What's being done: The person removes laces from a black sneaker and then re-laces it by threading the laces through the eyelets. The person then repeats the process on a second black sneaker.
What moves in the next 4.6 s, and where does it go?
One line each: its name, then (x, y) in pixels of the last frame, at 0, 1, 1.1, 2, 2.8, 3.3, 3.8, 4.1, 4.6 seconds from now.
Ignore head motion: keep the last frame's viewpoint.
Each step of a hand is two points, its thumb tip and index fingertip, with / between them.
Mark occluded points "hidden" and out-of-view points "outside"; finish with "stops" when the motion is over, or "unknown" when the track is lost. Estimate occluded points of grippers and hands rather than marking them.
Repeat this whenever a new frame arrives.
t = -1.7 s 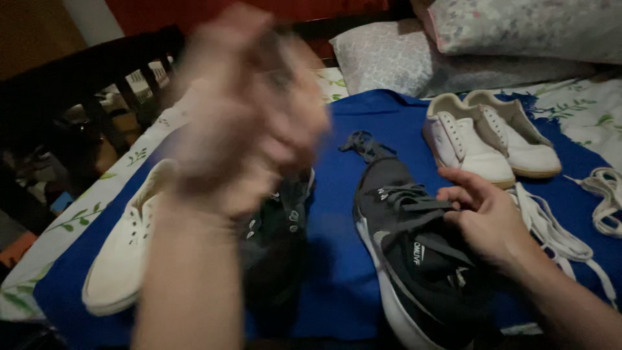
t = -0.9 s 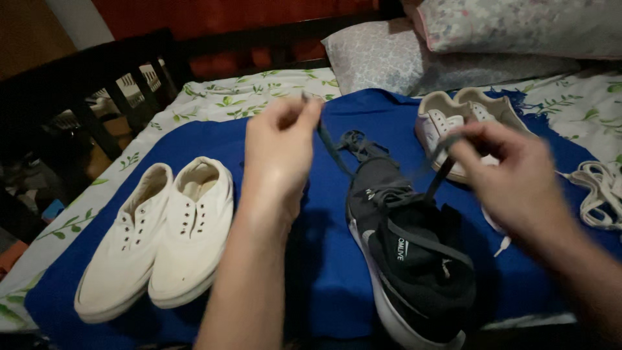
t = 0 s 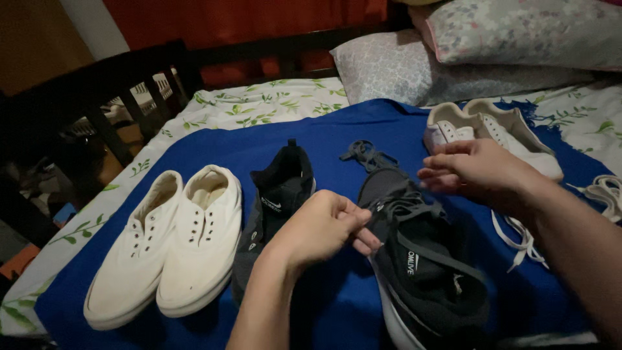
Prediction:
dark gray shoelace: (408, 210) (403, 206) (403, 206) (404, 205) (406, 204) (415, 213) (427, 201) (418, 213) (414, 213)
left hand: (367, 214)/(369, 230) (392, 213)/(393, 228) (391, 222)/(388, 238) (387, 215)/(383, 222) (408, 213)/(396, 216) (403, 234)/(387, 215) (398, 210)/(383, 196) (388, 219)/(388, 197) (375, 203)/(388, 207)
right hand: (433, 157)/(430, 156) (409, 225)/(399, 221) (412, 226)/(402, 222) (414, 225)/(403, 223) (417, 230)/(411, 226) (463, 235)/(450, 224) (533, 222)/(535, 225) (520, 211)/(531, 224) (451, 239)/(480, 264)

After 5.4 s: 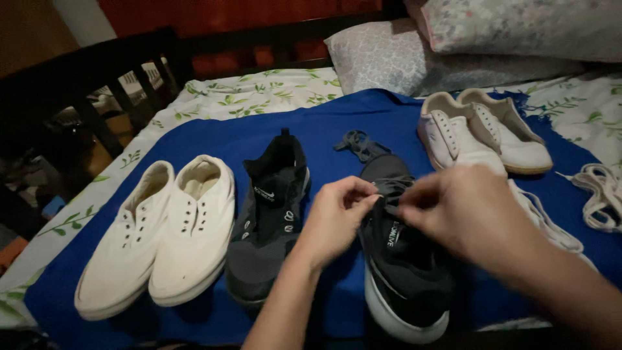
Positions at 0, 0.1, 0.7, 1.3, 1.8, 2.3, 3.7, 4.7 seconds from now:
dark gray shoelace: (393, 192) (394, 190) (389, 190) (396, 192) (410, 204) (412, 214) (425, 189) (422, 192)
left hand: (377, 199)/(377, 194) (377, 201)/(379, 194) (375, 199)/(366, 205) (399, 224)/(384, 207) (387, 218)/(391, 195) (392, 238)/(400, 230) (437, 215)/(404, 205) (432, 219)/(426, 216)
right hand: (401, 211)/(406, 197) (395, 222)/(400, 203) (397, 206)/(403, 211) (392, 217)/(404, 231) (442, 244)/(459, 270) (446, 251)/(483, 277) (490, 187)/(477, 197) (445, 204)/(446, 205)

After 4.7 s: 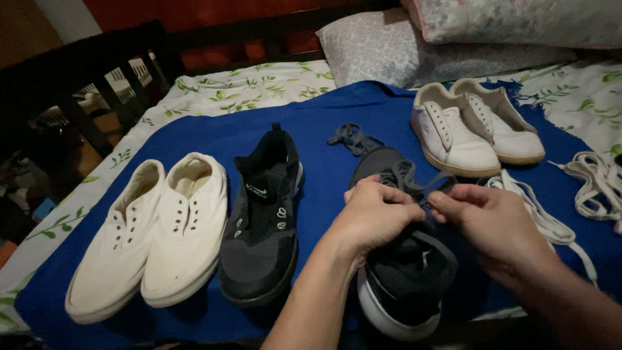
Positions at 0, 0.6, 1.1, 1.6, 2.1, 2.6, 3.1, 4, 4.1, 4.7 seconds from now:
black sneaker with white sole: (400, 245) (407, 242) (404, 240) (413, 241) (402, 246) (410, 245) (400, 246) (397, 246) (398, 245) (403, 247)
dark gray shoelace: (413, 187) (408, 181) (403, 192) (418, 180) (384, 198) (408, 202) (388, 194) (377, 188) (380, 189) (384, 191)
left hand: (424, 214)/(417, 211) (411, 214)/(408, 211) (407, 225)/(406, 220) (382, 154)/(397, 167) (284, 97)/(274, 125) (418, 257)/(386, 231) (365, 221)/(360, 214) (367, 192)/(337, 158) (371, 194)/(342, 161) (380, 203)/(350, 171)
right hand: (437, 198)/(438, 199) (427, 203)/(426, 204) (425, 224)/(427, 206) (429, 220)/(432, 198) (430, 218)/(438, 202) (430, 217)/(436, 199) (409, 185)/(408, 177) (397, 217)/(395, 213) (399, 217)/(396, 216) (403, 216)/(398, 215)

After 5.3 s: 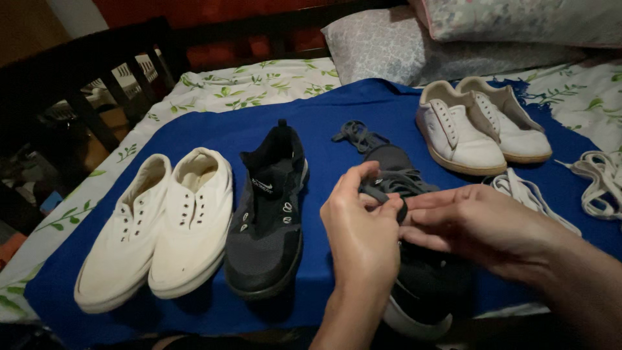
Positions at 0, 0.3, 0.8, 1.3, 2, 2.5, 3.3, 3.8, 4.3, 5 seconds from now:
dark gray shoelace: (398, 189) (404, 188) (405, 186) (401, 190) (411, 197) (423, 204) (418, 182) (424, 188) (455, 174) (432, 191)
left hand: (395, 199)/(377, 168) (385, 191)/(384, 166) (392, 191)/(391, 187) (409, 221)/(400, 192) (387, 219)/(374, 191) (396, 198)/(411, 173) (430, 103)/(426, 103) (416, 147)/(414, 143) (453, 174)/(425, 177) (435, 215)/(426, 209)
right hand: (414, 210)/(400, 215) (406, 211)/(403, 218) (400, 220)/(397, 226) (410, 216)/(409, 222) (477, 189)/(481, 200) (468, 211)/(484, 232) (484, 161)/(471, 183) (486, 182)/(477, 200) (492, 177)/(482, 195) (456, 197)/(454, 211)

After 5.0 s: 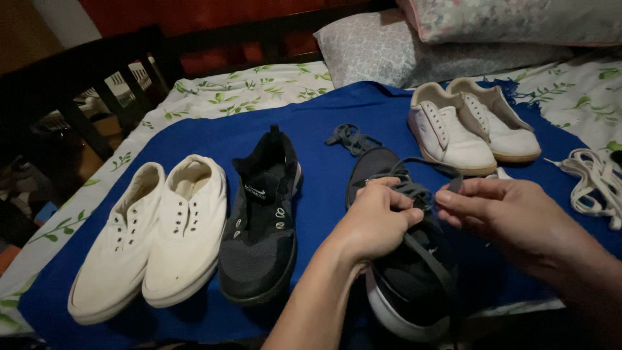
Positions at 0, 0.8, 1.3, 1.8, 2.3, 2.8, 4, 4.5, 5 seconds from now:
black sneaker with white sole: (402, 245) (408, 246) (416, 250) (411, 267) (401, 246) stops
dark gray shoelace: (418, 191) (419, 182) (439, 189) (425, 198) (414, 205) (424, 178) (389, 174) (400, 182) (400, 193)
left hand: (420, 214)/(413, 208) (427, 223)/(420, 214) (438, 187)/(436, 175) (459, 199)/(475, 221) (388, 215)/(393, 202) (435, 179)/(441, 150) (396, 147)/(395, 142) (408, 145)/(410, 162) (356, 193)/(347, 184)
right hand: (441, 195)/(440, 210) (446, 207)/(437, 199) (440, 223)/(444, 195) (447, 221)/(453, 196) (442, 215)/(437, 206) (441, 127)/(439, 129) (415, 183)/(405, 142) (424, 194)/(415, 174) (484, 173)/(476, 179)

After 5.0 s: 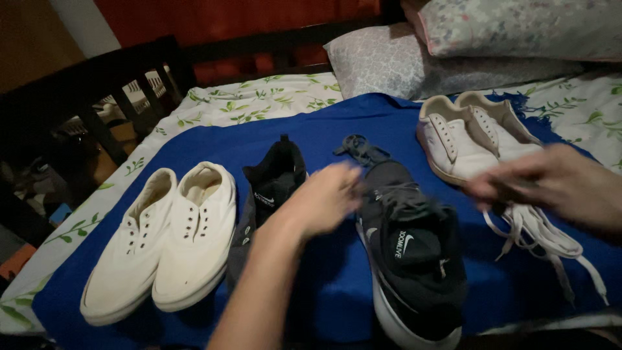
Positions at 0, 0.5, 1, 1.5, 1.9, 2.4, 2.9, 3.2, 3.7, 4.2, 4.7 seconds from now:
black sneaker with white sole: (410, 255) (410, 255) (410, 255) (410, 255) (410, 255) (410, 255) (410, 255) (410, 255) (410, 255) (387, 173) (372, 138)
dark gray shoelace: (406, 200) (412, 206) (420, 205) (415, 201) (418, 185) (416, 195) (413, 201) (417, 203) (411, 200) (394, 161) (386, 140)
left hand: (363, 199)/(354, 190) (379, 212)/(377, 221) (411, 183)/(416, 182) (394, 179)/(401, 174) (411, 196)/(408, 179) (414, 191)/(402, 191) (415, 189)/(402, 191) (415, 190)/(414, 207) (391, 186)/(378, 197) (372, 220)/(344, 184) (364, 196)/(333, 154)
right hand: (491, 182)/(482, 188) (492, 217)/(490, 216) (450, 243)/(469, 252) (467, 200)/(457, 202) (430, 187)/(420, 181) (425, 201)/(430, 199) (427, 203)/(431, 203) (424, 217)/(426, 202) (451, 223)/(459, 217) (418, 217)/(411, 208) (406, 200)/(394, 174)

